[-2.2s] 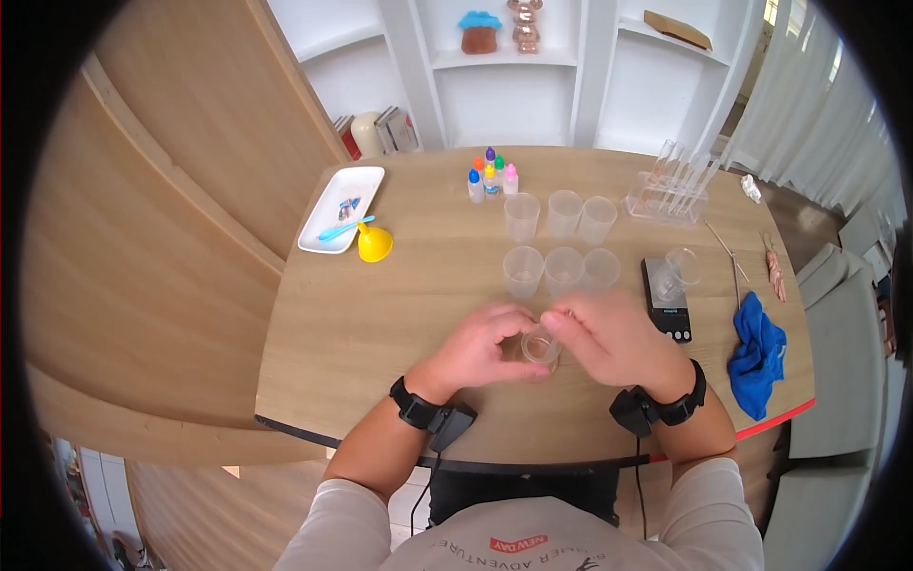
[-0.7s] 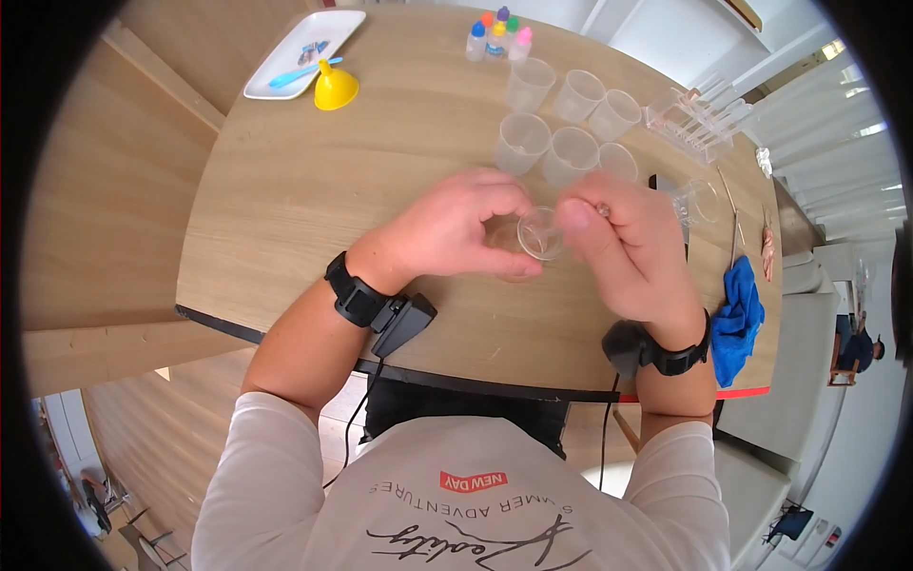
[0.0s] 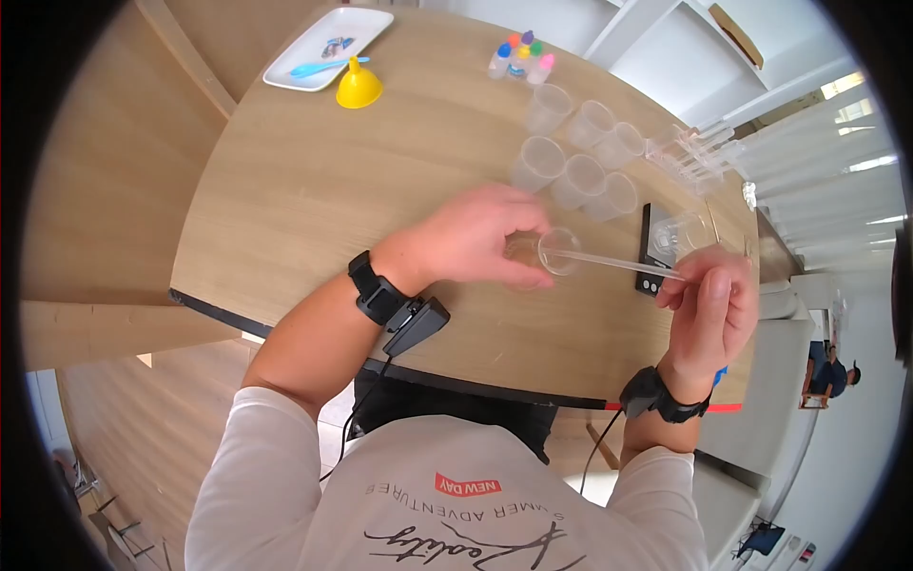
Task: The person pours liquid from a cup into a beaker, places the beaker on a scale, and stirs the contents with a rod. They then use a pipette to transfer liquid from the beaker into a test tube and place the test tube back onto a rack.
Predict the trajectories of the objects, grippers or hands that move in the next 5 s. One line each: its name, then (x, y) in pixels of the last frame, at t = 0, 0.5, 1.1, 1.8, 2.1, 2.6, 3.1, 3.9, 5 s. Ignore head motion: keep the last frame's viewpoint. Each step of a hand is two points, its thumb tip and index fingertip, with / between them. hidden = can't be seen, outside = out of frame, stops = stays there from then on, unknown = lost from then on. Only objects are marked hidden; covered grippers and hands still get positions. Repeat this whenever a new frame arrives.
glass stirring rod: (623, 264) (623, 291) (637, 280) (640, 288) (642, 291) (660, 300) (651, 301) (788, 146) (719, 141)
right hand: (716, 273)/(688, 276) (721, 342)/(693, 325) (723, 331)/(699, 314) (723, 332)/(698, 319) (721, 332)/(697, 324) (723, 336)/(707, 333) (716, 338)/(701, 333) (828, 160)/(816, 154) (732, 115)/(731, 123)

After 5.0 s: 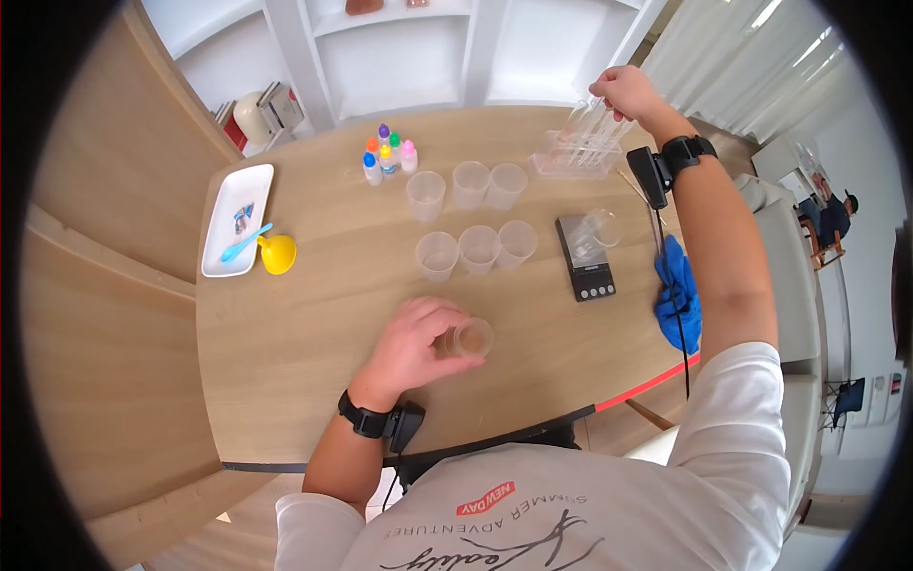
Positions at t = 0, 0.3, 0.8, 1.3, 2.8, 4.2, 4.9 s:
glass test tube: (568, 133) (568, 133) (569, 129) (568, 130) (478, 135) (452, 135) (448, 105)
translucent plastic cup: (425, 196) (425, 196) (425, 196) (425, 196) (400, 185) (374, 221) (384, 219)
left hand: (476, 359)/(465, 325) (475, 359)/(467, 326) (478, 357)/(466, 324) (478, 364)/(467, 324) (420, 202)/(395, 163) (394, 246)/(367, 191) (408, 247)/(379, 189)
right hand: (593, 90)/(598, 96) (595, 83)/(603, 91) (579, 116)/(586, 96) (575, 122)/(579, 113) (475, 98)/(481, 95) (419, 194)/(387, 187) (425, 191)/(427, 188)

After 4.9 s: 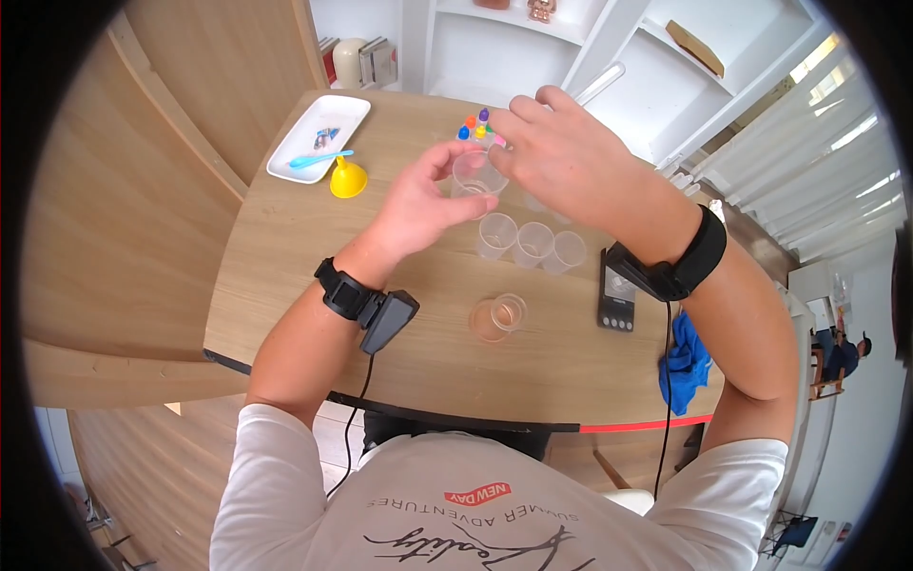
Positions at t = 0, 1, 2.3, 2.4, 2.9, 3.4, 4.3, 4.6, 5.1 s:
glass test tube: (564, 111) (543, 100) (569, 120) (574, 135) (566, 124) (562, 117) (544, 142) (676, 130) (661, 161)
translucent plastic cup: (478, 178) (484, 186) (492, 193) (491, 193) (494, 196) (495, 196) (483, 192) (439, 178) (402, 183)
left hand: (493, 207)/(484, 153) (503, 215)/(493, 159) (505, 224)/(495, 167) (504, 224)/(494, 165) (506, 225)/(497, 167) (509, 226)/(501, 169) (498, 220)/(490, 166) (447, 197)/(436, 152) (414, 192)/(397, 161)
right hand: (526, 167)/(528, 166) (521, 183)/(520, 179) (538, 178)/(531, 175) (538, 177)/(522, 172) (527, 174)/(503, 169) (531, 171)/(530, 176) (542, 155)/(518, 133) (675, 94)/(679, 88) (667, 141)/(678, 142)

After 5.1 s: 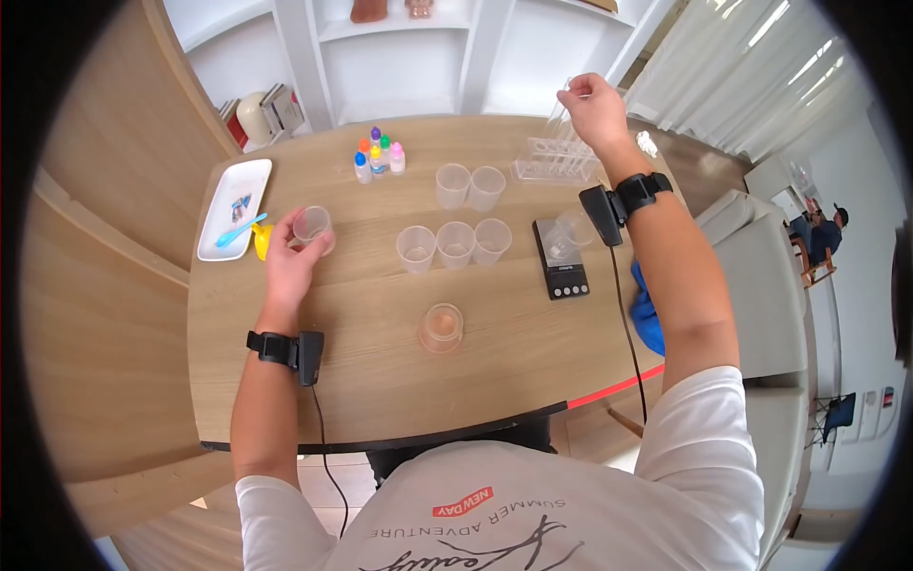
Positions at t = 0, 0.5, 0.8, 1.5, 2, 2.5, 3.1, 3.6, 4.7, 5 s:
glass conical flask: (442, 328) (442, 328) (442, 328) (442, 328) (442, 328) (442, 328) (442, 328) (442, 326) (612, 255) (613, 244)
glass test tube: (559, 114) (547, 136) stops
left hand: (326, 235)/(303, 210) (324, 238)/(300, 215) (323, 238)/(301, 215) (321, 237)/(296, 215) (325, 244)/(295, 219) (316, 283)/(271, 247) (391, 356)/(378, 308) (400, 304)/(403, 299) (415, 316)/(417, 306) (416, 315)/(417, 305)
right hand: (559, 92)/(572, 88) (553, 110)/(561, 115) (551, 114)/(562, 126) (558, 113)/(565, 127) (556, 117)/(564, 122) (557, 119)/(568, 133) (575, 208)/(580, 227) (434, 358)/(436, 304) (600, 260)/(614, 239) (601, 254)/(618, 232)

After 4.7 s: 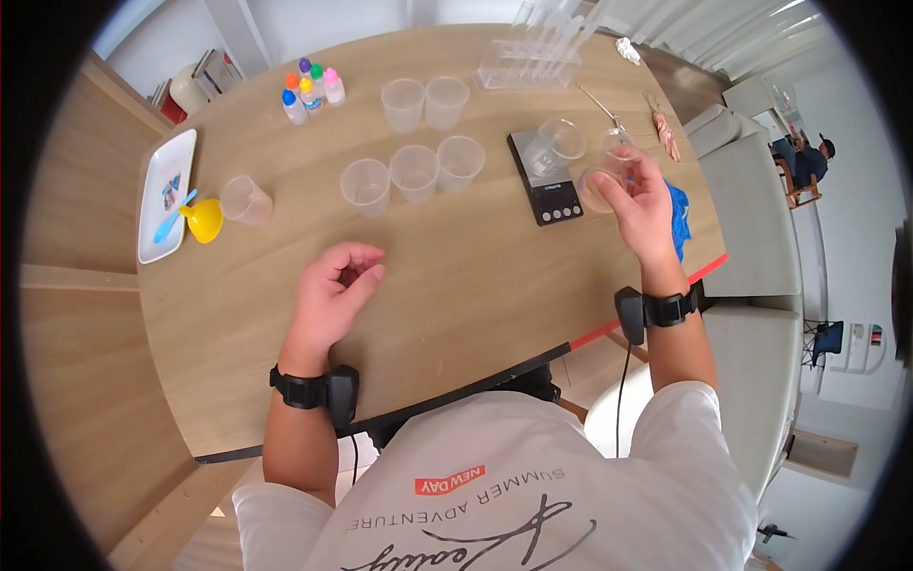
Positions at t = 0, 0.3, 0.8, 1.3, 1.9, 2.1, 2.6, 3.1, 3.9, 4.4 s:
glass conical flask: (609, 171) (608, 158) (607, 153) (606, 150) (608, 147) (607, 148) (608, 145) stops
right hand: (597, 178)/(612, 153) (597, 171)/(615, 144) (600, 167)/(609, 137) stops

